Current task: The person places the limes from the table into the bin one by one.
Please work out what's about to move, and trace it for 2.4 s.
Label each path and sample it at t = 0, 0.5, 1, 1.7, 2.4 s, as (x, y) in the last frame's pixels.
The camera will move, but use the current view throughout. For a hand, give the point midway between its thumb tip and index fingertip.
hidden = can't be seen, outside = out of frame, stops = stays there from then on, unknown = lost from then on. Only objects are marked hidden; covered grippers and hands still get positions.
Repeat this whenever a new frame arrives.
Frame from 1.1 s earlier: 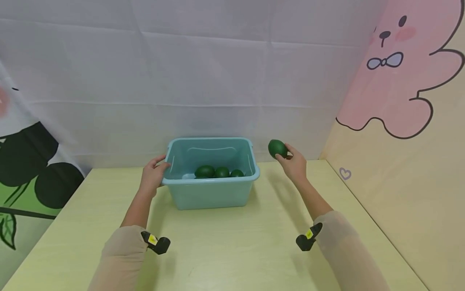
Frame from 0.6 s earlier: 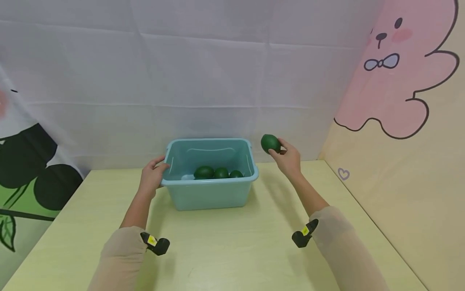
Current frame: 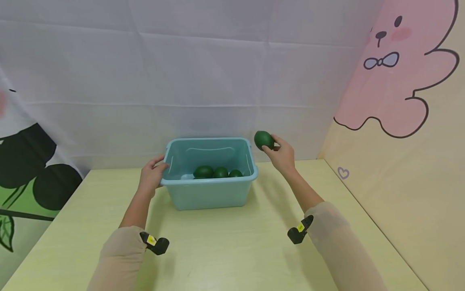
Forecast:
green lime: (264, 141) (258, 139) (253, 139) (251, 141) (228, 167)
right hand: (260, 140) (255, 139) (251, 140) (248, 141) (241, 144)

